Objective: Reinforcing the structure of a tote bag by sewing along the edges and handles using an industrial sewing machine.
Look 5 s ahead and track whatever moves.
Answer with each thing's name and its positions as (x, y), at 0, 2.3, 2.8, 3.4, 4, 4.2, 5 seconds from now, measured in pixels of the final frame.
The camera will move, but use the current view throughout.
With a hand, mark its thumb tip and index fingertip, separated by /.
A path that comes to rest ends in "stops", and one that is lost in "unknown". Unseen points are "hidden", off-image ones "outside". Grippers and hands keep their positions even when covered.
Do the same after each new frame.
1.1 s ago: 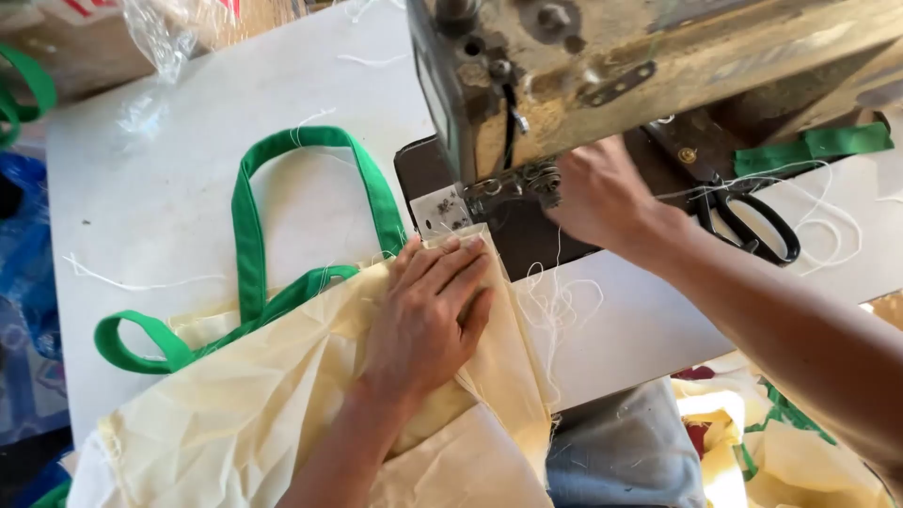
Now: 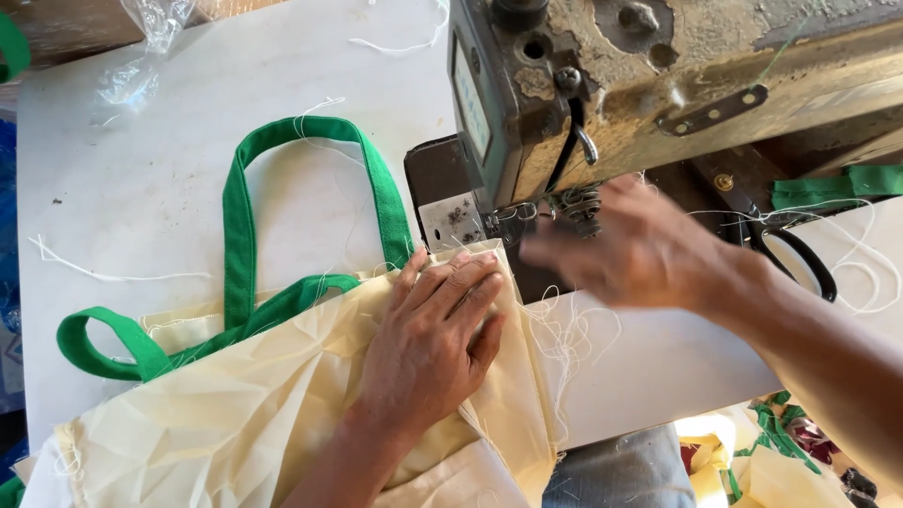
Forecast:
cream tote bag with green handles: (317, 409) (364, 376) (358, 383) (348, 382) (336, 389) (331, 381) (337, 392)
tangle of white thread: hidden (654, 204) (654, 204) (654, 204) (562, 242) (571, 227) (601, 178)
left hand: (502, 309)/(504, 276) (510, 276)/(516, 244) (515, 282)/(519, 249) (504, 270)/(510, 238) (511, 276)/(506, 246) (507, 280)/(502, 249) (501, 283)/(480, 257)
right hand: (564, 264)/(521, 248) (826, 239)/(844, 207) unknown

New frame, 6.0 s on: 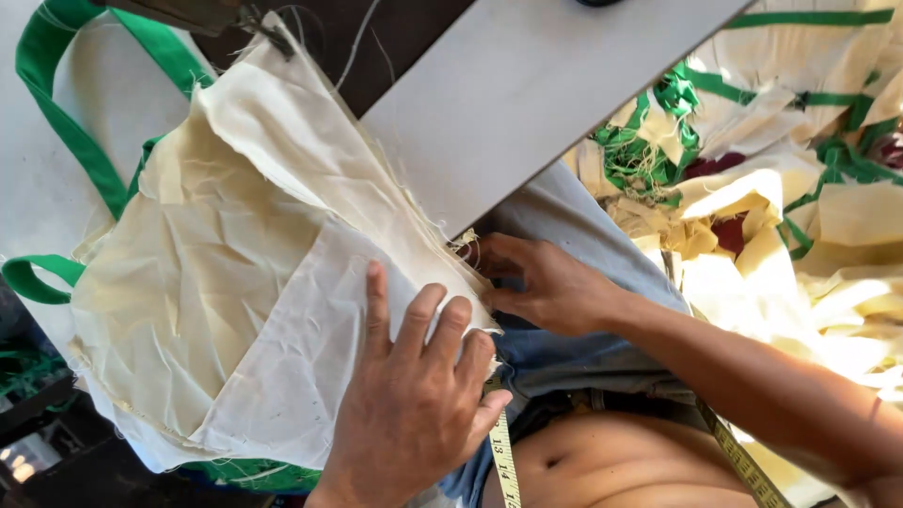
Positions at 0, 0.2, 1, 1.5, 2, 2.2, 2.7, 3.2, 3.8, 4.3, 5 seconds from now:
cream tote bag with green handles: (275, 275) (290, 277) (305, 287) (300, 298) (275, 307) (270, 309) (248, 307) (226, 313) (220, 315) (221, 293) (192, 249)
left hand: (504, 398)/(473, 343) (518, 390)/(472, 364) (488, 380)/(487, 359) (477, 384)/(475, 402) (476, 405)/(469, 409) (479, 393)/(474, 386) (472, 387)/(487, 392) (460, 371)/(477, 378) (436, 370)/(463, 396) (439, 360)/(456, 377) (399, 314)/(419, 330)
right hand: (479, 297)/(463, 269) (480, 302)/(470, 280) (506, 346)/(495, 301) (514, 377)/(486, 378) (501, 407)/(483, 390) (498, 409)/(476, 391) (499, 390)/(458, 317) (452, 294)/(406, 209) (457, 288)/(377, 206) (458, 274)/(372, 201) (415, 230)/(352, 147)

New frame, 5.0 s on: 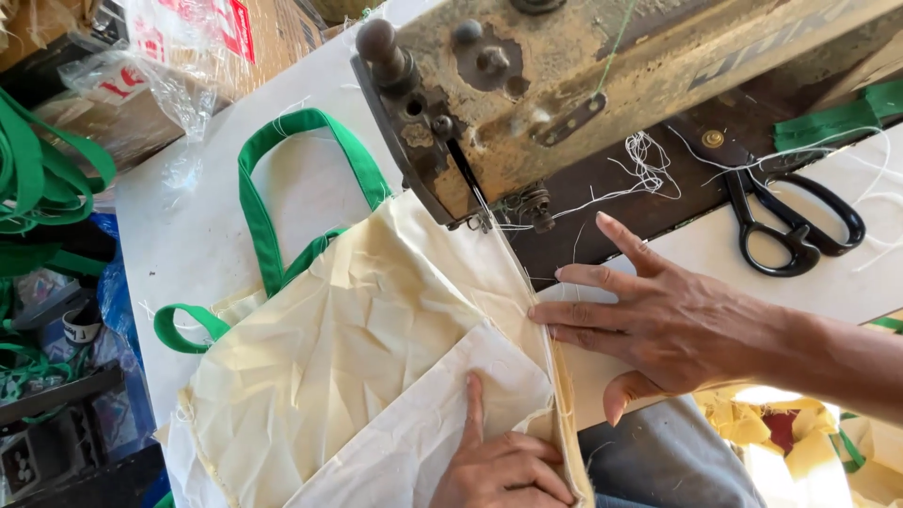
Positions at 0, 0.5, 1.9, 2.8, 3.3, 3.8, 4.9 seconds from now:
cream tote bag with green handles: (381, 374) (367, 343) (357, 352) (342, 348) (340, 356) (344, 338) (327, 315)
left hand: (571, 498)/outside (533, 458)/(526, 453) (538, 453)/(546, 468) (527, 442)/(540, 462) (547, 438)/(551, 458) (549, 420)/(563, 447) (539, 388)/(542, 401)
right hand: (606, 423)/(541, 320) (580, 357)/(519, 287) (554, 351)/(519, 273) (559, 337)/(516, 275) (553, 351)/(521, 273) (563, 333)/(514, 264) (547, 324)/(525, 297)

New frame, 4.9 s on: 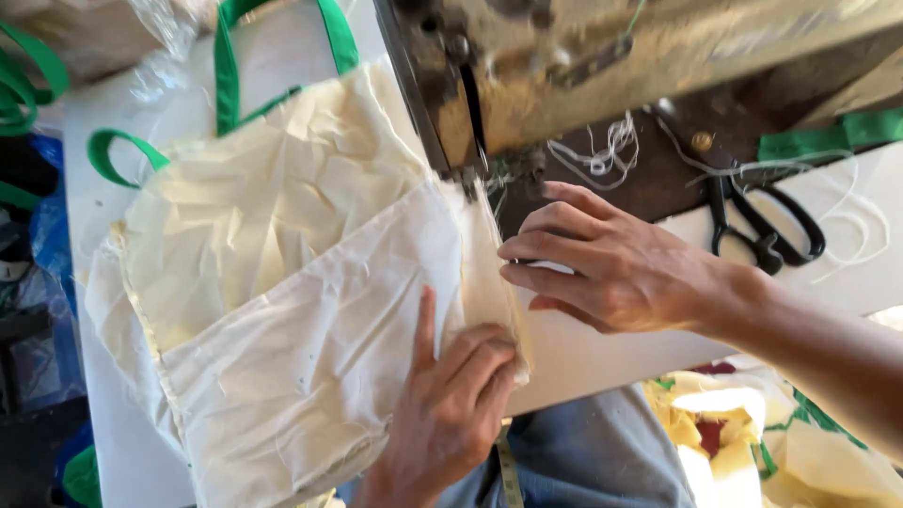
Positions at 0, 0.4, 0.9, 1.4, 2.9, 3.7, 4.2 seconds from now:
cream tote bag with green handles: (303, 268) (297, 263) (297, 266) (295, 268) (282, 216) stops
left hand: (510, 362)/(510, 377) (505, 354)/(505, 357) (531, 365)/(499, 342) (517, 382)/(494, 280) (476, 260)/(466, 259) (461, 229)/(457, 252) (464, 225)/(459, 251)
right hand: (522, 304)/(506, 275) (503, 332)/(493, 325) (513, 324)/(509, 326) (513, 345)/(504, 339) (481, 252)/(486, 260) (491, 261)/(494, 258) (484, 264)/(491, 270)

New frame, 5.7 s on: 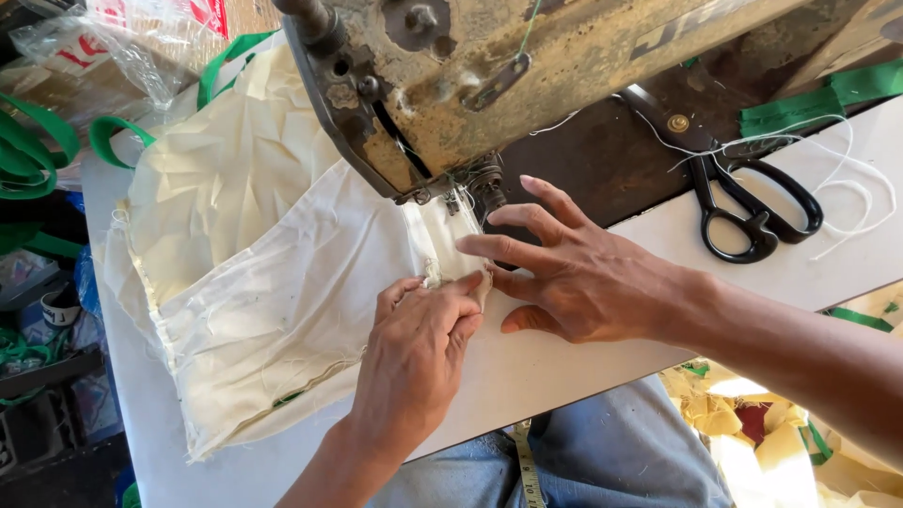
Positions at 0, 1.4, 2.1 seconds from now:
cream tote bag with green handles: (275, 254) (239, 199) (243, 187)
left hand: (475, 313)/(472, 323) (452, 296)/(439, 233) (456, 293)/(439, 229)
right hand: (501, 329)/(483, 279) (488, 288)/(457, 235) (482, 298)/(464, 224)

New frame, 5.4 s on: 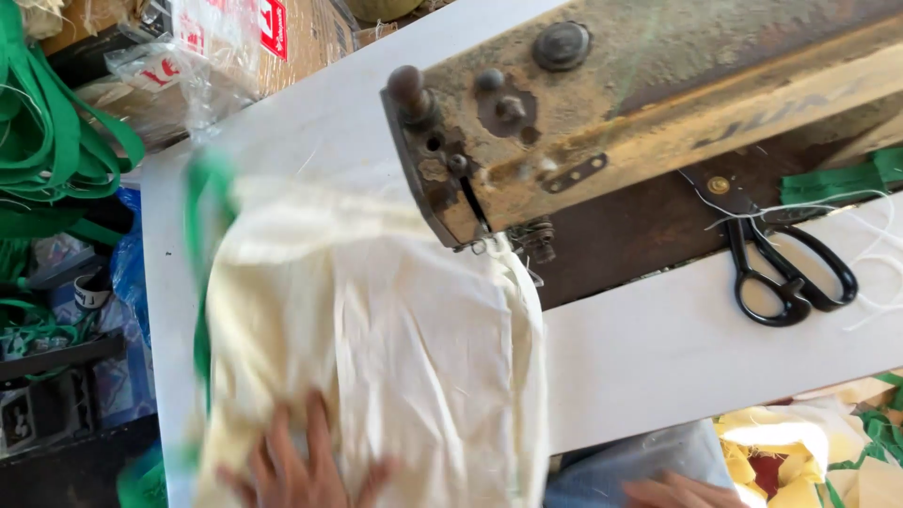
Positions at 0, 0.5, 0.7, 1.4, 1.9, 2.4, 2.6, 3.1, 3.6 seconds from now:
cream tote bag with green handles: (367, 360) (393, 434) (397, 436) (383, 424) (377, 420) (413, 439) (413, 440) (403, 435) (386, 426)
left hand: (392, 447)/(311, 389) (497, 290)/(450, 244) (480, 286)/(455, 251) (423, 250)/(442, 225) (456, 247)/(455, 234) (456, 261)/(458, 249) (445, 248)/(456, 242) (395, 273)/(385, 268) (457, 266)/(455, 242)
right hand: (611, 499)/(597, 491) (582, 469)/(564, 463) (578, 484)/(550, 464) outside outside outside outside outside (546, 498)/outside

